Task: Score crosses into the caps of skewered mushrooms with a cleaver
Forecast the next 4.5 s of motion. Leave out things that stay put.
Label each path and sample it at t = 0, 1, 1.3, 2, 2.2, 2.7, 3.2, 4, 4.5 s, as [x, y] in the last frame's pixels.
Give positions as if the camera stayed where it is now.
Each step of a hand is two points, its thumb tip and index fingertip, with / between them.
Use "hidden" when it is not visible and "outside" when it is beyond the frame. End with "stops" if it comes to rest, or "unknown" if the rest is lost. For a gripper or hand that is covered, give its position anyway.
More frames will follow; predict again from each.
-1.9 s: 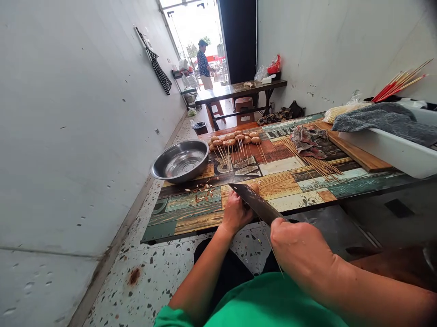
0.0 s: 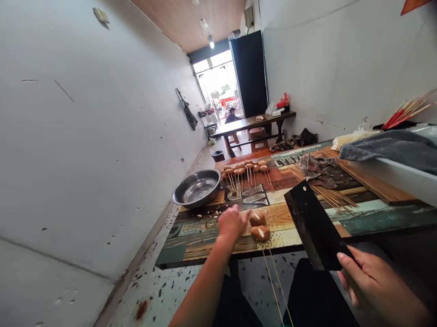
cleaver with wooden handle: [318, 229] hidden hidden [283, 237] [281, 236] [283, 236] [277, 226] [258, 233] [252, 231]
pair of mushroom skewers: [259, 227] [259, 219] [253, 220] [253, 217] [253, 218] [253, 218] [252, 218] hidden hidden
left hand: [249, 211]/[238, 209] [249, 227]/[260, 211] [249, 227]/[250, 213] [250, 221]/[251, 214] [250, 221]/[251, 214] [250, 221]/[252, 213] [250, 221]/[252, 214] [247, 223]/[251, 218] [245, 223]/[249, 223]

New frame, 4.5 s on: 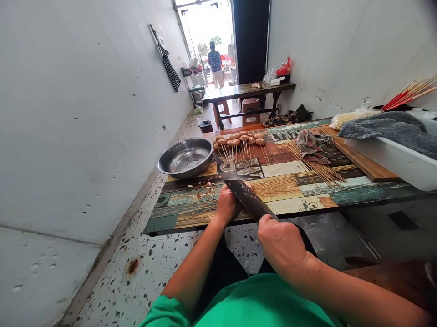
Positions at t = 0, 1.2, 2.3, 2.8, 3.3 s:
cleaver with wooden handle: [251, 203] [305, 200] hidden hidden [288, 188]
left hand: [241, 195]/[245, 195] [246, 182]/[245, 184] [208, 187]/[210, 188] stops
right hand: [278, 231]/[270, 221] [316, 217]/[318, 235] unknown

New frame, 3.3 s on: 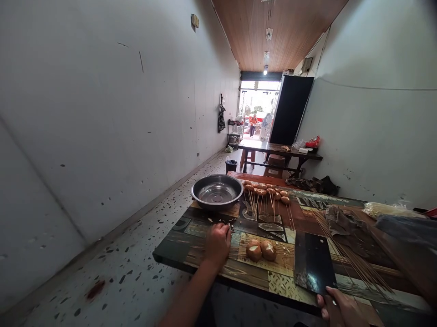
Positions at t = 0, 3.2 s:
cleaver with wooden handle: [315, 268] [327, 268]
left hand: [229, 230]/[230, 232] [240, 251]/[242, 235]
right hand: [321, 283]/[322, 305] [336, 276]/[340, 285]

